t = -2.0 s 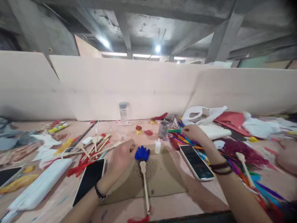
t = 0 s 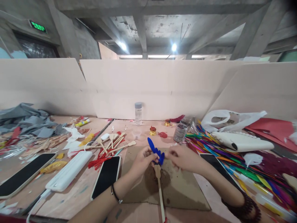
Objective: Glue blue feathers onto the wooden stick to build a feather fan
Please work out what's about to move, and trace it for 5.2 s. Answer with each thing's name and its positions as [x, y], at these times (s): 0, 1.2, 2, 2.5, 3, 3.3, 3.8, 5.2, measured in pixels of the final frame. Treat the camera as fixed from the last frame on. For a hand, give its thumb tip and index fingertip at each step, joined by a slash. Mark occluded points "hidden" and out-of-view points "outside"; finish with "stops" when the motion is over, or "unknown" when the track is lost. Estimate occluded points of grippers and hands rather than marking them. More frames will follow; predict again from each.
wooden fan stick with blue feathers and red tassel: [158, 171] [159, 160] [156, 172] stops
single blue feather: [152, 146] [138, 137] [136, 139] [140, 144] [148, 151] [148, 152] [151, 154] [152, 155]
small white glue bottle: [174, 151] [174, 151] [174, 150] [179, 137] [174, 147] [175, 152] [174, 154] [174, 155]
left hand: [159, 155]/[158, 154] [146, 140]/[142, 141] [146, 140]/[141, 140] [154, 146]/[151, 145] [161, 155]/[158, 154] [162, 156]/[159, 156] [164, 159]/[162, 158] [165, 160]/[162, 160]
right hand: [164, 154]/[169, 160] [157, 165]/[163, 176] [172, 156]/[172, 155] [182, 135]/[182, 141] [177, 139]/[180, 148] [174, 142]/[181, 153] [174, 144]/[181, 153] [174, 145]/[181, 156]

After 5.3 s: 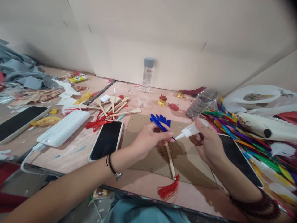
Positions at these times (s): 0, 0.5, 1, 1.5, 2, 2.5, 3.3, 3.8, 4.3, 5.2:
single blue feather: [160, 126] [160, 126] [160, 126] [160, 126] [160, 125] [160, 126] [160, 125] [156, 122] [153, 117] [153, 117]
small white glue bottle: [190, 130] [190, 130] [190, 130] [189, 130] [189, 130] [189, 131] [189, 131] [189, 132] [191, 119] [199, 118]
left hand: [177, 135]/[172, 133] [176, 134]/[172, 133] [175, 134]/[171, 133] [174, 135]/[171, 133] [174, 134]/[171, 133] [175, 134]/[171, 133] [174, 134]/[170, 133] [171, 127]/[167, 127] [168, 124]/[163, 124] [168, 124]/[162, 126]
right hand: [195, 119]/[199, 132] [194, 119]/[199, 133] [193, 119]/[199, 132] [194, 119]/[198, 132] [193, 119]/[198, 131] [193, 119]/[199, 132] [192, 119]/[199, 132] [191, 120]/[196, 130] [184, 123]/[186, 118] unknown

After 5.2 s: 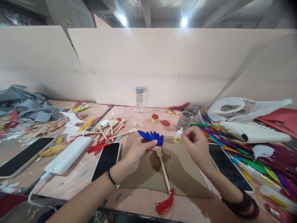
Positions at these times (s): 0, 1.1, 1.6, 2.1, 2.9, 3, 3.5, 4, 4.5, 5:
wooden fan stick with blue feathers and red tassel: [159, 152] [159, 151] [167, 135] [173, 141] [172, 144] [173, 143] [173, 145] [172, 145] [169, 143] [166, 142]
single blue feather: [146, 136] [139, 131] [134, 126] [140, 137] [142, 147] [142, 150] [144, 156] [143, 153] [139, 140] [139, 135]
left hand: [159, 141]/[155, 144] [151, 132]/[148, 137] [146, 125]/[143, 129] [156, 139]/[152, 143] [160, 145]/[160, 147] [160, 148]/[161, 147] [160, 153]/[166, 151] [159, 150]/[162, 150] [155, 139]/[155, 143] [154, 136]/[155, 141]

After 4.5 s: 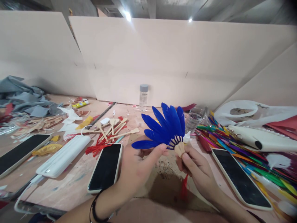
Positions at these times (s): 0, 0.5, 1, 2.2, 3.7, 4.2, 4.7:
wooden fan stick with blue feathers and red tassel: [180, 149] [176, 148] [175, 147] [174, 148] stops
single blue feather: [147, 144] [146, 138] [147, 137] [149, 137] stops
left hand: [166, 144]/[167, 149] [163, 139]/[164, 146] [165, 138]/[164, 145] [166, 140]/[163, 143] [168, 144]/[167, 147] stops
right hand: [182, 153]/[180, 164] [180, 153]/[179, 166] [178, 152]/[177, 162] [177, 153]/[176, 164] [176, 154]/[172, 164] stops

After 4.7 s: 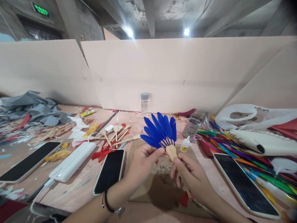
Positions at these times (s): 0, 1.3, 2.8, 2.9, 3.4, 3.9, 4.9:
single blue feather: [150, 141] [151, 141] [157, 136] [156, 136] [155, 137] stops
right hand: [173, 158]/[173, 169] [173, 158]/[170, 168] [169, 162]/[168, 170] [168, 162]/[168, 171] [167, 162]/[169, 172] [167, 161]/[169, 171] [165, 161]/[165, 170]

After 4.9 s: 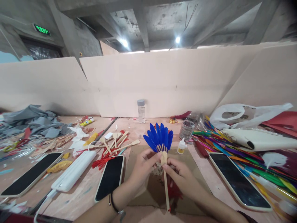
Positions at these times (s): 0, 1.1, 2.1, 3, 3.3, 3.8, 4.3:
left hand: [164, 153]/[162, 156] [158, 150]/[158, 146] [160, 155]/[156, 159] unknown
right hand: [162, 164]/[163, 173] [159, 166]/[161, 172] [158, 169]/[160, 173] [158, 170]/[160, 175] [158, 171]/[158, 174] [157, 174]/[157, 179] [158, 174]/[158, 180]

